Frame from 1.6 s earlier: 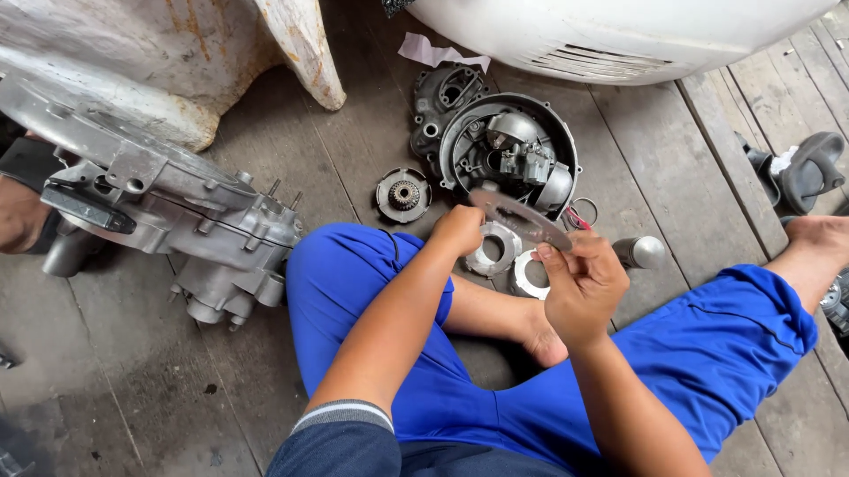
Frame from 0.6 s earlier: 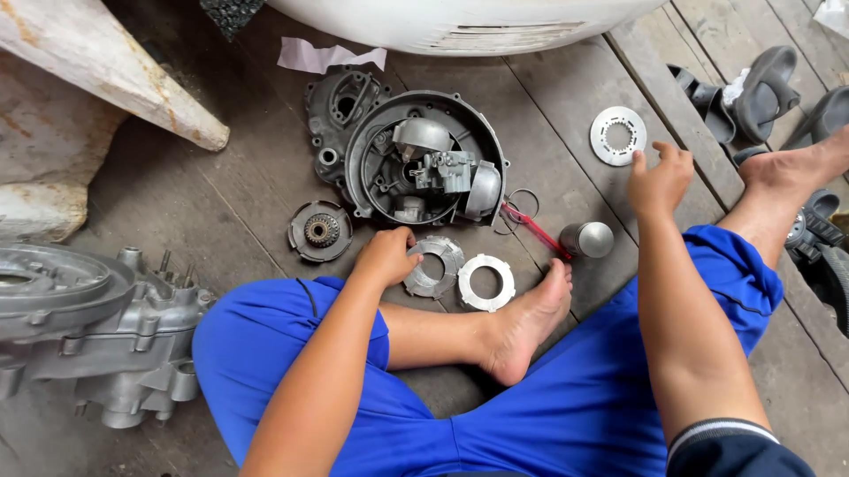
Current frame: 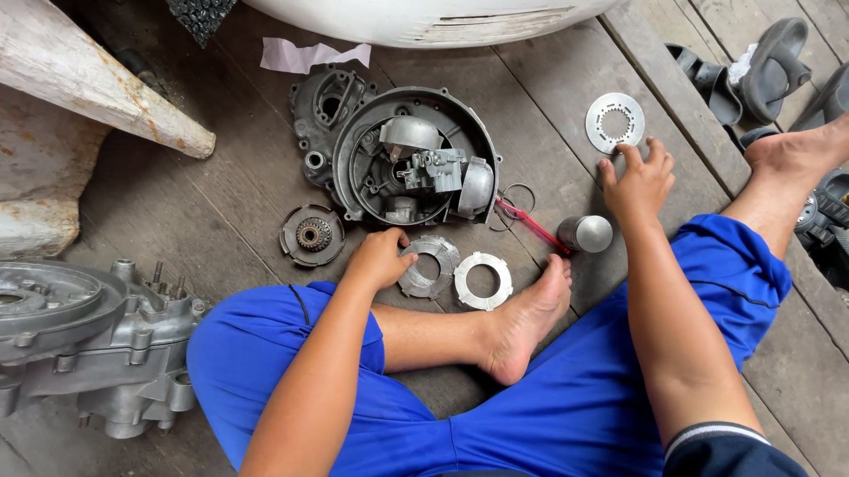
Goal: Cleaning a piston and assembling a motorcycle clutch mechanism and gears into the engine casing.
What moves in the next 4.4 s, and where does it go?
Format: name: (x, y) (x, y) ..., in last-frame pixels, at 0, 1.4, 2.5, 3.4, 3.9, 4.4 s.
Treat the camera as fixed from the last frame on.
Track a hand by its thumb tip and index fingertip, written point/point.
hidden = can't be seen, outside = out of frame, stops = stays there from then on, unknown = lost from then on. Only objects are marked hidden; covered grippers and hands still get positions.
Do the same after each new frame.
steel clutch disc with inner teeth and slots: (614, 123) (637, 155) (634, 134) (638, 139) (649, 144) (681, 152)
left hand: (412, 259)/(403, 250) (412, 253)/(401, 243) (415, 257)/(406, 250) (415, 256)/(405, 250) (413, 257)/(401, 247) (380, 251)/(365, 238)
right hand: (605, 162)/(621, 149) (654, 159)/(669, 155) (610, 172)/(621, 153) (630, 161)/(640, 121) (636, 170)/(675, 124) (705, 151)/(714, 148)

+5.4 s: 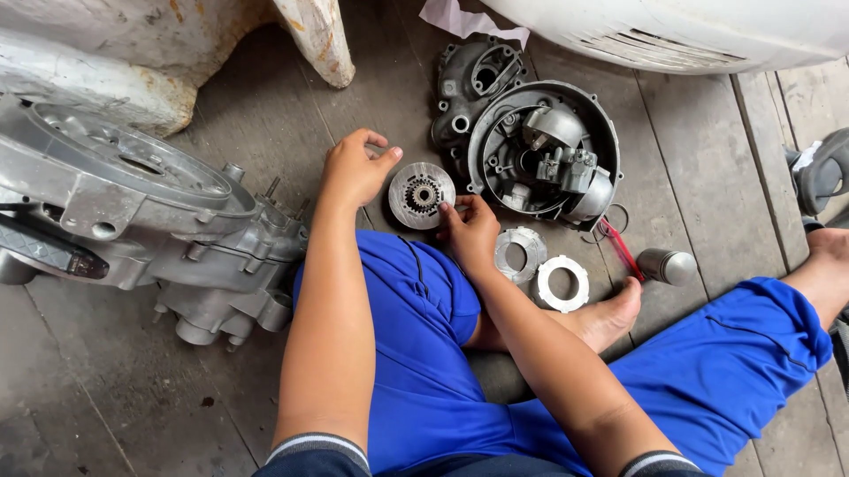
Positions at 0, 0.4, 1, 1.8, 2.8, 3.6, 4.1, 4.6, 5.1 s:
steel clutch disc with inner teeth and slots: (422, 195) (418, 195) (422, 194) (425, 191) (416, 190) (423, 192) (427, 194) (416, 192) (383, 138)
left hand: (397, 156)/(386, 151) (372, 193)/(370, 187) (375, 193)/(376, 190) (422, 230)/(409, 152) (403, 235)/(377, 187) (427, 229)/(440, 150) (425, 231)/(445, 155) (423, 230)/(420, 149) (409, 173)/(363, 96)
right hand: (445, 206)/(452, 203) (447, 208)/(459, 204) (448, 208)/(455, 207) (632, 320)/(642, 292) (622, 308)/(631, 283) (614, 300)/(620, 277) (610, 300)/(617, 279) (614, 295)/(619, 277) (611, 291)/(618, 273)

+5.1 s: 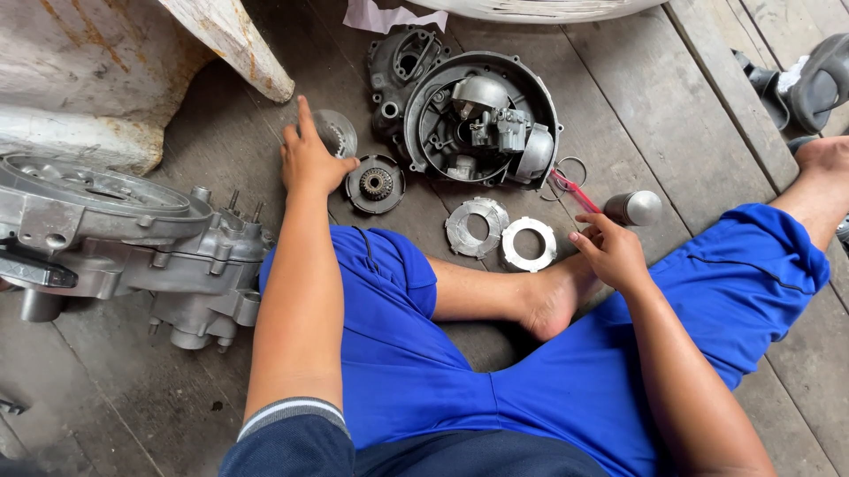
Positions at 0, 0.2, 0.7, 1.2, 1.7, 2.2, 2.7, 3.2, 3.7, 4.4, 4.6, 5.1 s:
tabbed clutch plate ring: (528, 244) (528, 244) (532, 240) (545, 249) (547, 240) (563, 267) (543, 255) (435, 193) (376, 174) (445, 192) (485, 222) (489, 240)
tabbed clutch plate ring: (476, 227) (476, 227) (476, 227) (476, 227) (476, 227) (476, 227) (476, 227) (476, 227) (483, 230) (526, 228) (534, 233) (523, 251)
left hand: (356, 163)/(298, 102) (355, 145)/(297, 95) (455, 236)/(438, 205) (517, 265)/(546, 214) (539, 241)/(532, 237) (498, 248)/(506, 212) (498, 249)/(506, 238) (395, 180)/(429, 172) (346, 161)/(359, 157) (434, 185)/(448, 175) (484, 232)/(484, 197) (489, 237)/(493, 205)
right hand: (574, 239)/(579, 221) (576, 239)/(581, 220) (554, 251)/(562, 229) (557, 250)/(565, 231) (563, 243)/(565, 230) (581, 282)/(578, 291) (562, 274)/(565, 269) (503, 271)/(503, 251) (497, 226)/(509, 213) (539, 226)/(545, 204) (549, 233)/(559, 211) (534, 249)/(540, 224)

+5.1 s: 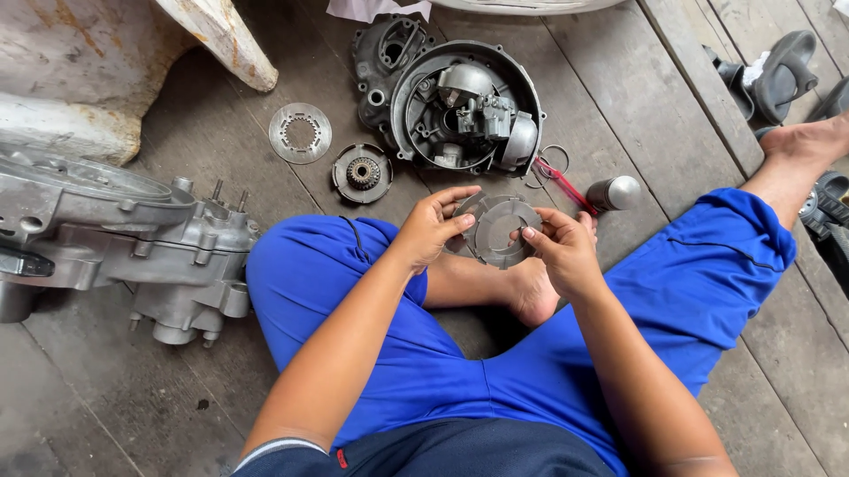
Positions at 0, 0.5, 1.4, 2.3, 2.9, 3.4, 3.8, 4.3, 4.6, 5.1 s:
tabbed clutch plate ring: (475, 223) (483, 231) (480, 224) (491, 222) (482, 212) (476, 215) (479, 212) (453, 197) (463, 208) (466, 221)
tabbed clutch plate ring: hidden hidden (493, 233) (499, 221) (541, 204) (515, 212) (508, 215) (495, 247) (502, 235) (501, 213)
tabbed clutch plate ring: (508, 232) (503, 236) (538, 262) (566, 268) (595, 259) (578, 260) (572, 263) (529, 306) (548, 282) (550, 261)
tabbed clutch plate ring: hidden hidden (520, 253) (555, 258) (586, 247) (569, 251) (564, 254) (523, 300) (540, 275) (542, 254)
left hand: (475, 220)/(477, 189) (484, 240)/(493, 192) (493, 246)/(492, 188) (481, 220)/(483, 200) (457, 206)/(458, 187) (455, 205)/(453, 204) (463, 210)/(451, 203) (443, 197)/(434, 189) (445, 199)/(445, 191) (465, 212)/(470, 203)
right hand: (519, 230)/(523, 206) (508, 231)/(514, 204) (507, 228)/(508, 222) (521, 228)/(564, 211) (566, 209)/(562, 210) (534, 217)/(536, 217) (528, 217)/(531, 218) (518, 301)/(513, 275) (534, 233)/(541, 237) (531, 217)/(535, 217)

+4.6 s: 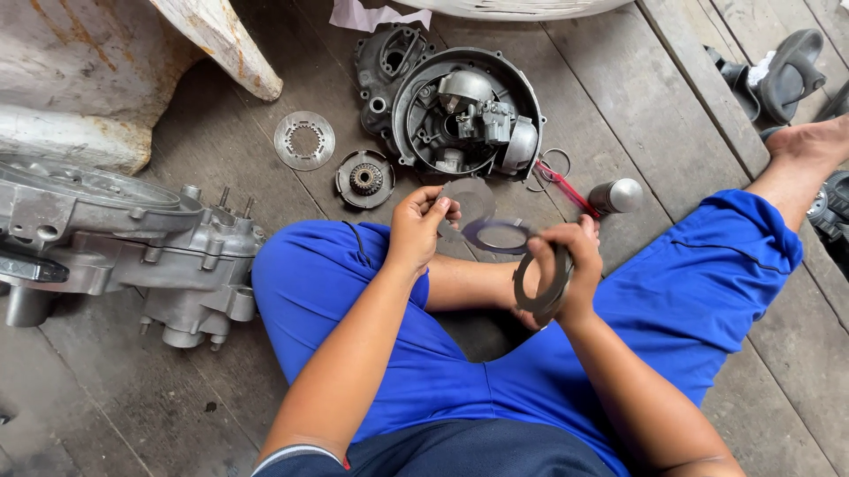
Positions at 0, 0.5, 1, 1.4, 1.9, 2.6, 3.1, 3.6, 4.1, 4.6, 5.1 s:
tabbed clutch plate ring: (501, 236) (501, 214) (363, 171) (363, 175) stops
tabbed clutch plate ring: (548, 282) (551, 262) (526, 270) (525, 264) (519, 263) (517, 261) (517, 263) (517, 262) (505, 249) (535, 229) (557, 222)
tabbed clutch plate ring: (540, 276) (544, 255) (520, 266) (518, 260) (512, 259) (511, 259) (510, 260) (510, 259) (498, 250) (484, 232) (483, 229)
left hand: (447, 201)/(447, 192) (466, 213)/(471, 204) (331, 171)/(336, 170) (332, 170)/(332, 169) (349, 191)/(345, 146) (366, 208)/(361, 142) (371, 209)/(363, 137) (330, 195)/(317, 159) (453, 237)/(445, 210) (458, 225)/(462, 214) (455, 219)/(460, 210)
right hand: (534, 234)/(540, 237) (533, 218)/(537, 217) (499, 232)/(497, 229) (499, 228)/(496, 226) (493, 228)/(491, 225) (491, 228)/(488, 224) (490, 229)/(488, 225) (492, 228)/(490, 225) (508, 236)/(508, 226) (554, 205)/(545, 208) (584, 197)/(575, 205)

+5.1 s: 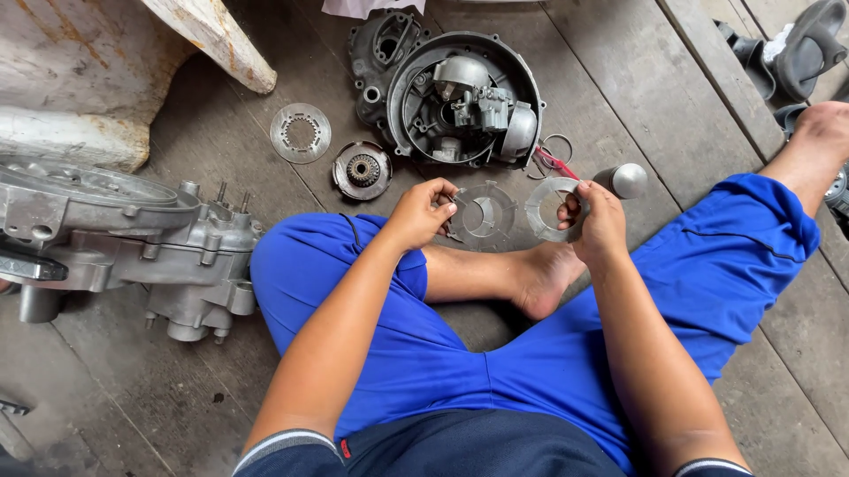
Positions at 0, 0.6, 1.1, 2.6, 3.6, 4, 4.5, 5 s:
tabbed clutch plate ring: (556, 209) (542, 194) (542, 194) (542, 194) (542, 194) (542, 194) (542, 194) (533, 209)
tabbed clutch plate ring: (480, 217) (485, 219) (490, 222) (490, 222) (486, 206) (488, 209) (355, 272) (320, 312)
left hand: (451, 208)/(456, 199) (455, 208)/(460, 200) (456, 204)/(461, 209) (461, 221)/(460, 216) (454, 201)/(460, 191) (449, 197)/(459, 183) (332, 258)/(340, 234) (299, 306)/(296, 274)
right hand: (583, 183)/(575, 191) (522, 211)/(518, 216) (522, 212)/(522, 221) (523, 209)/(524, 218) (513, 218)/(510, 233) (511, 222)/(510, 234) (576, 199)/(592, 183) (553, 207)/(560, 189)

